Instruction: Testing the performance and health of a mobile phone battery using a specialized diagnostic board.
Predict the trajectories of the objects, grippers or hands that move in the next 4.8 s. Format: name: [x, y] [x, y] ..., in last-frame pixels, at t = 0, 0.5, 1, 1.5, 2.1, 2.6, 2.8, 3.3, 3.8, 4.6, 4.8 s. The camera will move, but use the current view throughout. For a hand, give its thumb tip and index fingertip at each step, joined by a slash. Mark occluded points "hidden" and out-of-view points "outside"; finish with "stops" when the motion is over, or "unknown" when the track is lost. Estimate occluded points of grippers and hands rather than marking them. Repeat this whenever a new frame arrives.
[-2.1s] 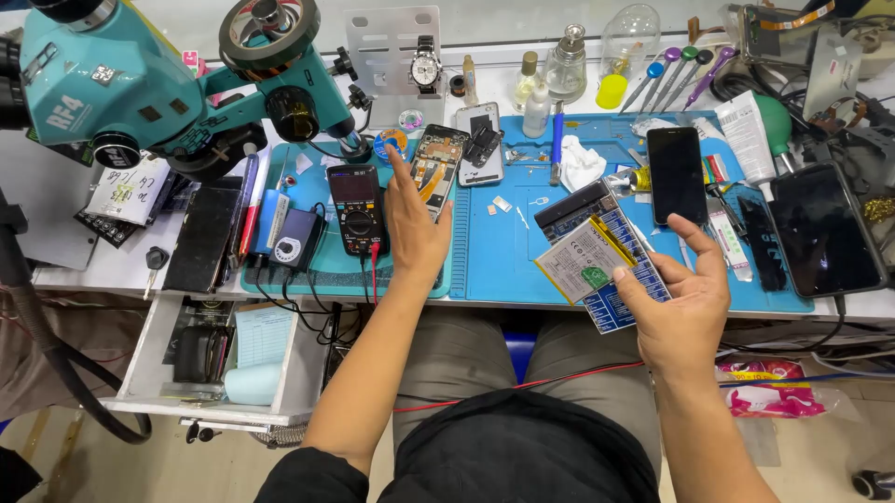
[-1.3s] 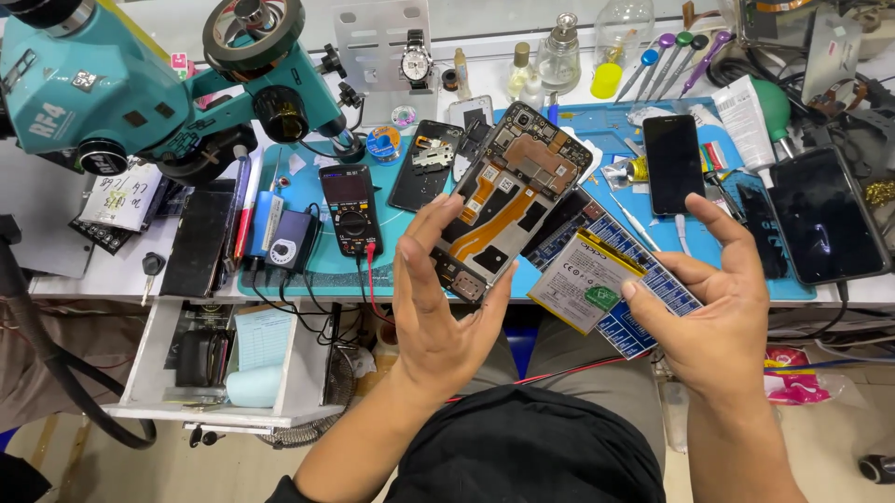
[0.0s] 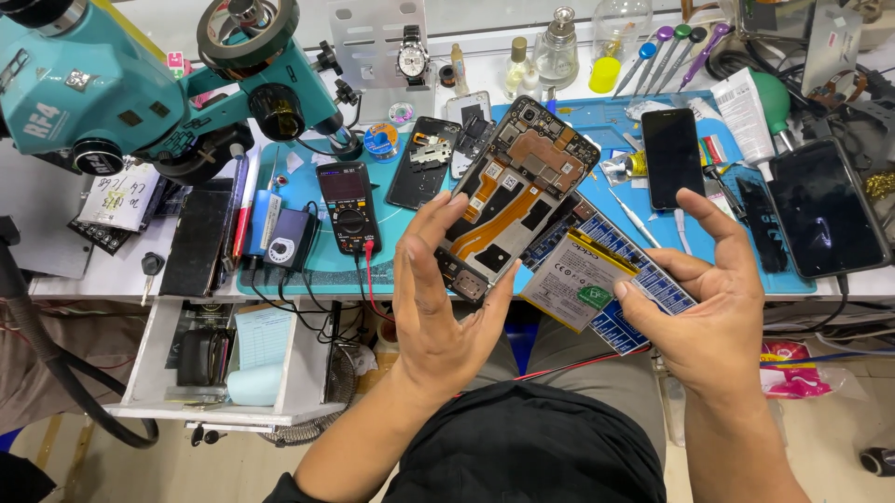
opened phone chassis with orange flex cables: [513, 201] [516, 201] [509, 203] [508, 204] [513, 206] [515, 207] [488, 188] [444, 167] [427, 167] stops
left hand: [513, 254]/[417, 248] [516, 255]/[421, 250] [512, 256]/[420, 255] [513, 256]/[422, 256] [515, 258]/[424, 258] [515, 257]/[424, 258] [497, 235]/[396, 222] [457, 199]/[395, 149] [440, 195]/[388, 145] [458, 208]/[420, 168] [516, 283]/[504, 227]

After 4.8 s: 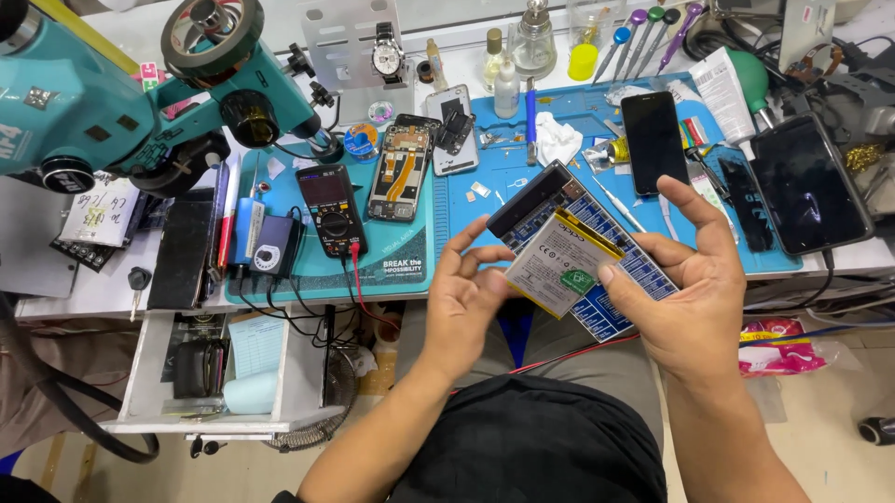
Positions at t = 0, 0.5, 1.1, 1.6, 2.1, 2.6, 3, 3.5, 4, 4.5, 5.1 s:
silver phone battery with yellow edges: [562, 264] [552, 274] [545, 270] [545, 309] [541, 310] [542, 271] [541, 271] [542, 270] [539, 272] [544, 278] [556, 285]
blue battery diagnostic board: [585, 251] [576, 257] [581, 249] [582, 246] [581, 247] [567, 248] [566, 251] [562, 251] [561, 255] [564, 261] [574, 271]
left hand: [499, 277]/[486, 222] [524, 298]/[489, 238] [518, 297]/[495, 258] [490, 324]/[514, 322] [494, 321]/[507, 322] [515, 293]/[501, 264] [515, 292]/[502, 267] [516, 290]/[501, 268] [524, 292]/[501, 261] [530, 296]/[509, 265] [534, 301]/[520, 279]
right hand: [603, 266]/[658, 185] [597, 282]/[638, 205] [624, 265]/[636, 215] [619, 266]/[647, 223] [620, 267]/[645, 226] [609, 270]/[611, 229] [604, 272]/[604, 234] [605, 273]/[604, 235] [607, 268]/[610, 238] [616, 269]/[620, 247] [632, 272]/[634, 257]

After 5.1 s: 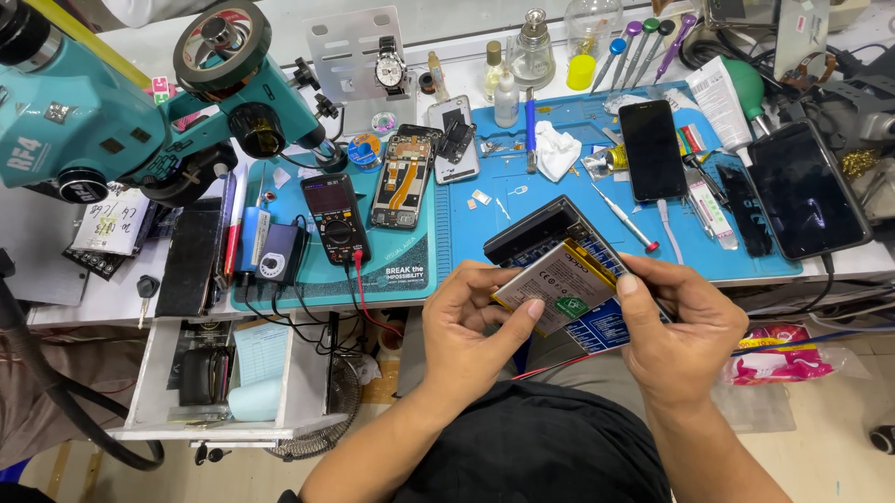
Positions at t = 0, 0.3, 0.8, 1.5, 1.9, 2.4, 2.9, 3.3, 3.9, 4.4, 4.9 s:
silver phone battery with yellow edges: [554, 288] [549, 286] [545, 286] [533, 286] [527, 293] [521, 283] [520, 286] [518, 287] [521, 286] [524, 259] [516, 202]
blue battery diagnostic board: [572, 274] [566, 271] [562, 273] [546, 275] [541, 282] [536, 278] [536, 283] [535, 284] [535, 281] [540, 259] [529, 209]
left hand: [532, 304]/[519, 282] [526, 303]/[515, 277] [524, 303]/[510, 276] [514, 297]/[504, 276] [508, 306]/[500, 281] [499, 297]/[492, 261] [500, 303]/[493, 267] [498, 302]/[494, 264] [502, 301]/[497, 262] [507, 273]/[502, 235] [528, 219]/[457, 146]
right hand: [630, 274]/[631, 260] [620, 278]/[628, 256] [626, 283]/[626, 261] [609, 297]/[611, 267] [598, 298]/[605, 271] [597, 296]/[601, 261] [598, 302]/[607, 254] [593, 307]/[601, 254] [593, 305]/[603, 252] [585, 271]/[597, 224] [572, 217]/[594, 172]

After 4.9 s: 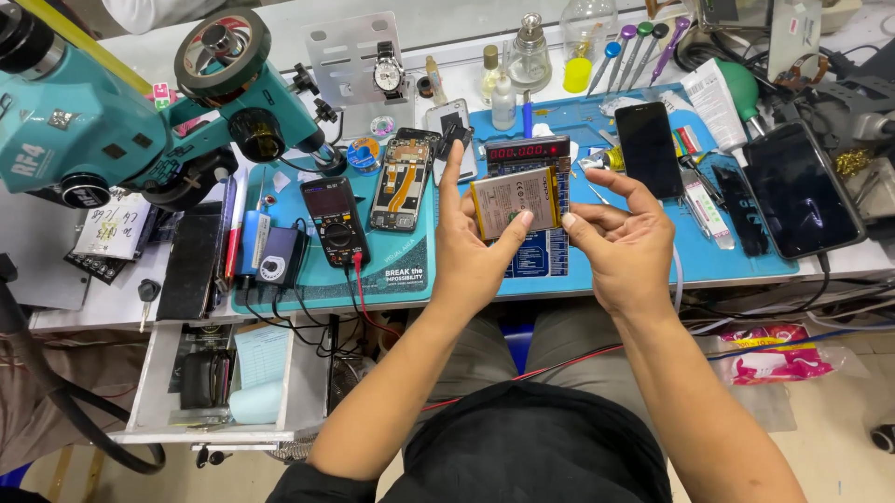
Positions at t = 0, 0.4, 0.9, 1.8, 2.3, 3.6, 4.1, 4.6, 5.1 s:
silver phone battery with yellow edges: [515, 203] [518, 213] [514, 222] [522, 230] [513, 223] [554, 285] [564, 270] stops
blue battery diagnostic board: [529, 210] [531, 217] [530, 223] [537, 233] [529, 230] [537, 308] [541, 285] [539, 298] [540, 298]
left hand: [527, 219]/[456, 147] [532, 230]/[445, 149] [531, 239]/[434, 156] [540, 251]/[449, 160] [531, 242]/[445, 155] [534, 292]/[559, 209] [462, 264]/[546, 218] [540, 297]/[553, 278] [538, 295]/[554, 280]
right hand: [571, 217]/[592, 173] [577, 230]/[593, 181] [588, 238]/[600, 191] [583, 246]/[608, 201] [585, 241]/[600, 196] [552, 320]/[556, 311] [571, 290]/[578, 287] [567, 322]/[578, 308] [563, 321]/[574, 309]

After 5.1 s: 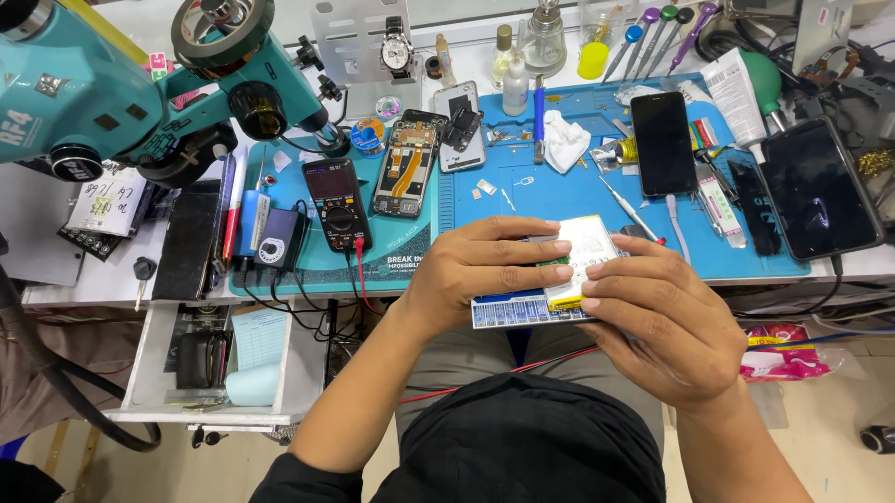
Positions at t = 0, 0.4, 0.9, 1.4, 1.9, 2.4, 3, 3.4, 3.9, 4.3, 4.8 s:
silver phone battery with yellow edges: [578, 260] [577, 259] [578, 262] [580, 264] [584, 262] [585, 264] [579, 258] [578, 258] [566, 254] stops
left hand: [546, 288]/[564, 272] [553, 287]/[565, 273] [546, 294]/[569, 274] [546, 292]/[570, 272] [547, 292]/[571, 271] [545, 282]/[573, 269] [545, 279]/[571, 264] [519, 273]/[568, 262] [516, 275]/[560, 257] [516, 268]/[555, 256] [492, 274]/[555, 256]
right hand: [572, 315]/[585, 304] [581, 325]/[598, 306] [570, 308]/[583, 299] [572, 302]/[581, 298] [576, 301]/[583, 300] [576, 297]/[586, 297] [577, 295]/[586, 291] [579, 293]/[585, 290] [578, 289]/[584, 286] [577, 286]/[582, 280] [581, 279]/[582, 280]

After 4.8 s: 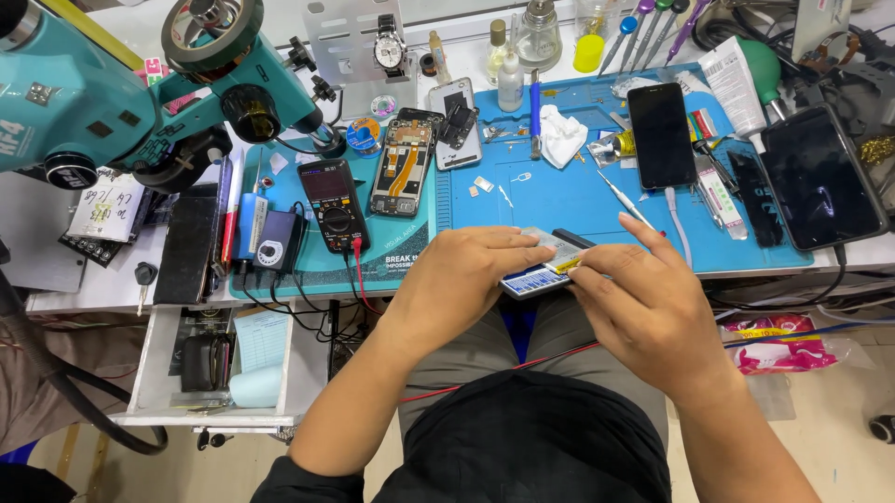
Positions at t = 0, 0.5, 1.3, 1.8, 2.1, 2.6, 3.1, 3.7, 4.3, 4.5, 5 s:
silver phone battery with yellow edges: [555, 250] [570, 277] [563, 297] [563, 299] [561, 301] [559, 301] [560, 297] [567, 285] [573, 252] [589, 262] [593, 266]
blue battery diagnostic board: [545, 272] [543, 294] [542, 310] [543, 311] [541, 313] [539, 309] [541, 304] [543, 294] [551, 277] [579, 287] [581, 287]
left hand: [489, 271]/[552, 252] [529, 283]/[566, 277] [538, 301]/[563, 301] [541, 304]/[563, 303] [537, 303]/[562, 304] [535, 297]/[561, 300] [539, 300]/[561, 298] [537, 288]/[563, 281] [535, 266]/[561, 258] [549, 307]/[568, 280] [499, 263]/[466, 185]
right hand: [577, 275]/[578, 276] [565, 326]/[574, 298] [582, 323]/[569, 317] [585, 319]/[572, 319] [581, 316]/[571, 319] [578, 317]/[566, 322] [583, 310]/[567, 316] [567, 338]/[562, 304] [573, 278]/[574, 283] [586, 318]/[581, 331] [601, 319]/[624, 352]

